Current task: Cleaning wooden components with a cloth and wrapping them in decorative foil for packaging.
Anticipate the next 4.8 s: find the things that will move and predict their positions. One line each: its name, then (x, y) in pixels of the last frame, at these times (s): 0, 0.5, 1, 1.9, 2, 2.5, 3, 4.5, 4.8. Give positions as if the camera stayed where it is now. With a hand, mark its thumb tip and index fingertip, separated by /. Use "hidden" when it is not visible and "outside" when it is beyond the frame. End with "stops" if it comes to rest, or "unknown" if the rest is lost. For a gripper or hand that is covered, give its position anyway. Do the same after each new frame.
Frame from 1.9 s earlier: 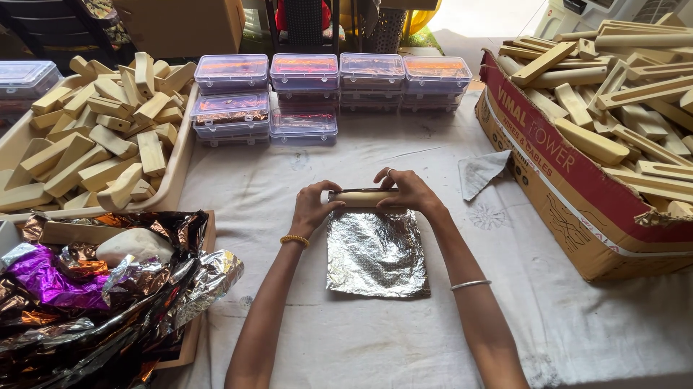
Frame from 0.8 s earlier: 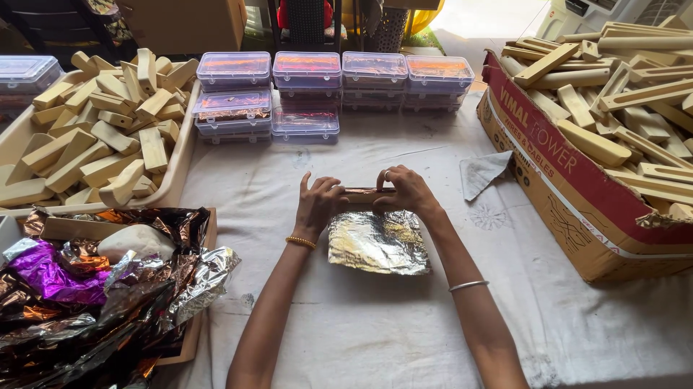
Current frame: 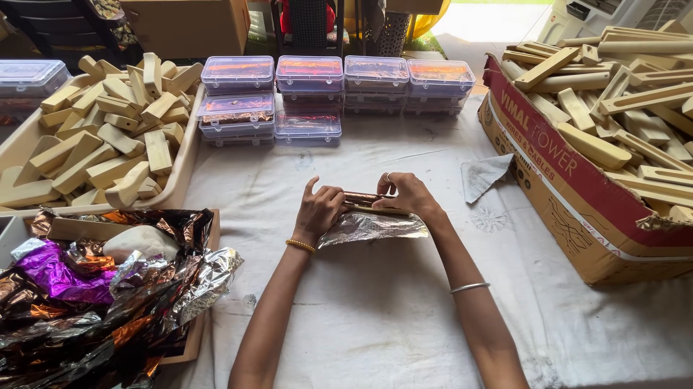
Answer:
left hand: (348, 205)/(342, 199) (355, 207)/(340, 198) (350, 202)/(340, 198) (342, 212)/(350, 196) (349, 214)/(349, 196) (350, 206)/(348, 191) (354, 213)/(348, 187) (362, 215)/(355, 195) (353, 208)/(355, 195)
right hand: (374, 207)/(382, 193) (376, 210)/(378, 193) (371, 211)/(378, 194) (384, 227)/(371, 170) (381, 215)/(380, 169) (374, 204)/(365, 187) (378, 208)/(369, 188) (375, 214)/(374, 193) (373, 212)/(373, 192)

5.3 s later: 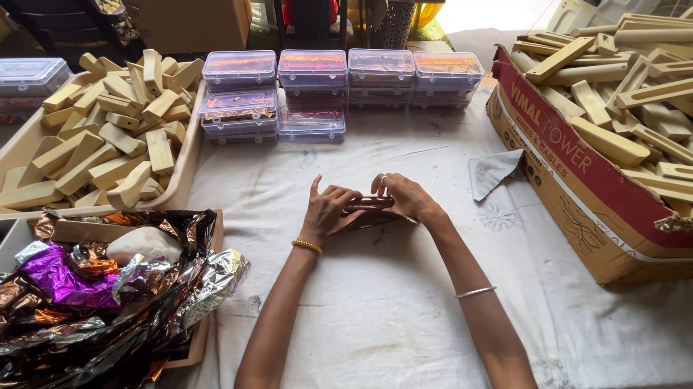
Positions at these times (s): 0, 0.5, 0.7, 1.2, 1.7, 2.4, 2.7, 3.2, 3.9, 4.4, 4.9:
copper and silver foil sheet: (369, 213) (375, 227) (376, 227) (379, 219) (375, 215) (383, 196) (434, 160) (445, 169) stops
left hand: (364, 212)/(360, 199) (362, 215)/(357, 198) (363, 215)/(358, 196) (364, 216)/(361, 198) (363, 217)/(361, 199) (365, 219)/(365, 185) (370, 222)/(359, 178) (369, 220)/(356, 182) (364, 217)/(353, 191) (360, 216)/(347, 194) (358, 214)/(345, 195)
right hand: (371, 213)/(376, 192) (377, 218)/(378, 195) (378, 214)/(380, 195) (374, 219)/(374, 192) (376, 220)/(373, 193) (401, 208)/(397, 186) (445, 180)/(456, 161) (639, 105)/(651, 89) (682, 164)/(687, 154) outside outside

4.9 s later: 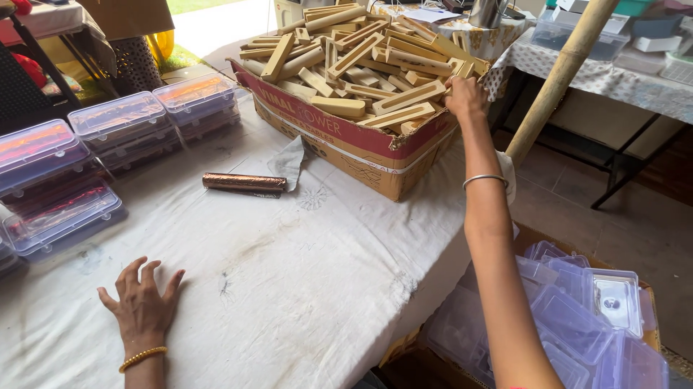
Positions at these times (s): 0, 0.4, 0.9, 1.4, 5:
grey cloth: (288, 162) (288, 162) (288, 162) (288, 162) (230, 178)
right hand: (448, 104)/(448, 88) (456, 97)/(469, 72) (451, 106)/(462, 94) (486, 51)/(483, 44) (238, 133)/(245, 136)

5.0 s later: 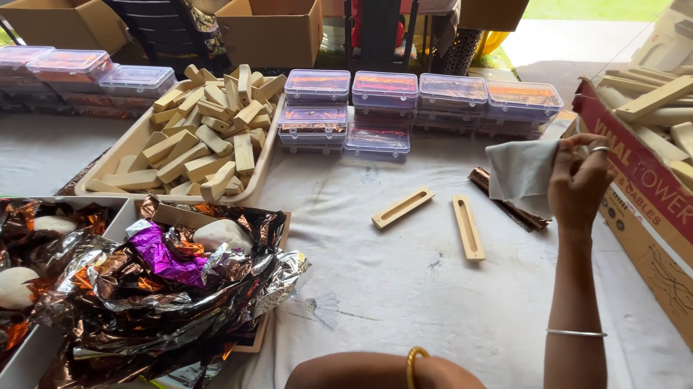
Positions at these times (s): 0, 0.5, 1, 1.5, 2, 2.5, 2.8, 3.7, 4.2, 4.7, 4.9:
grey cloth: (522, 175) (408, 213) (438, 206) (436, 199) (447, 211) (432, 216) (426, 216) (452, 194) (407, 209) (436, 204) (411, 217)
slotted wooden piece: (403, 207) (403, 207) (403, 207) (405, 198) (402, 213) (415, 209) (415, 209) (415, 209) (421, 205) (410, 210) (422, 207)
right hand: (567, 141)/(570, 147) (411, 212)/(415, 195) (395, 226)/(400, 206) (402, 219)/(409, 204) (405, 209)/(415, 206) (420, 210)/(429, 203) (393, 221)/(398, 214) (449, 190)/(448, 188) (380, 236)/(381, 206) (403, 226)/(427, 198) (381, 243)/(393, 215)

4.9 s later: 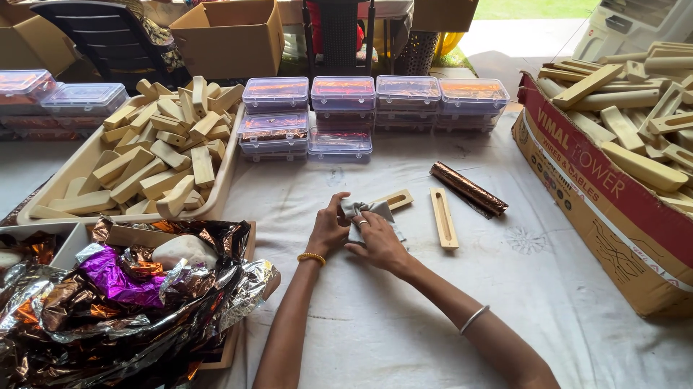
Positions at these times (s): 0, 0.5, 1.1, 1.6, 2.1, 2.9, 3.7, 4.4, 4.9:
grey cloth: (376, 216) (385, 204) (393, 202) (381, 208) (363, 214) (401, 204) (397, 208) (391, 198) (370, 210)
slotted wooden piece: (384, 205) (375, 208) (375, 209) (372, 212) (390, 205) (378, 209) (375, 213) (374, 211) (387, 205)
right hand: (349, 245)/(358, 216) (365, 229)/(378, 207) (395, 207)/(397, 192) (384, 217)/(387, 205) (373, 230)/(366, 213) (386, 214)/(407, 213) (370, 230)/(388, 207) (389, 215)/(396, 189) (364, 224)/(357, 203)

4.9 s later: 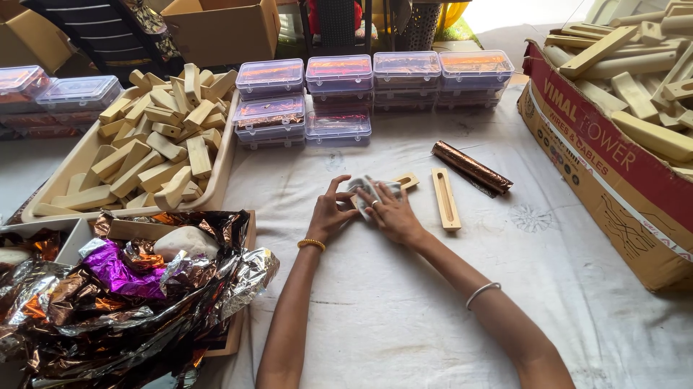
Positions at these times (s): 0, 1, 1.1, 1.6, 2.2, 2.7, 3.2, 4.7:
grey cloth: (372, 193) (401, 180) (401, 180) (385, 182) (374, 187) (372, 195) (403, 180) (395, 184)
slotted wooden piece: (390, 188) (378, 193) (378, 193) (370, 194) (387, 184) (389, 185) (377, 190) (374, 194)
right hand: (367, 208)/(359, 188) (395, 193)/(396, 168) (393, 194)/(395, 169) (378, 196)/(373, 174) (370, 203)/(361, 183) (363, 214)/(357, 193) (405, 195)/(396, 169) (378, 197)/(400, 166)

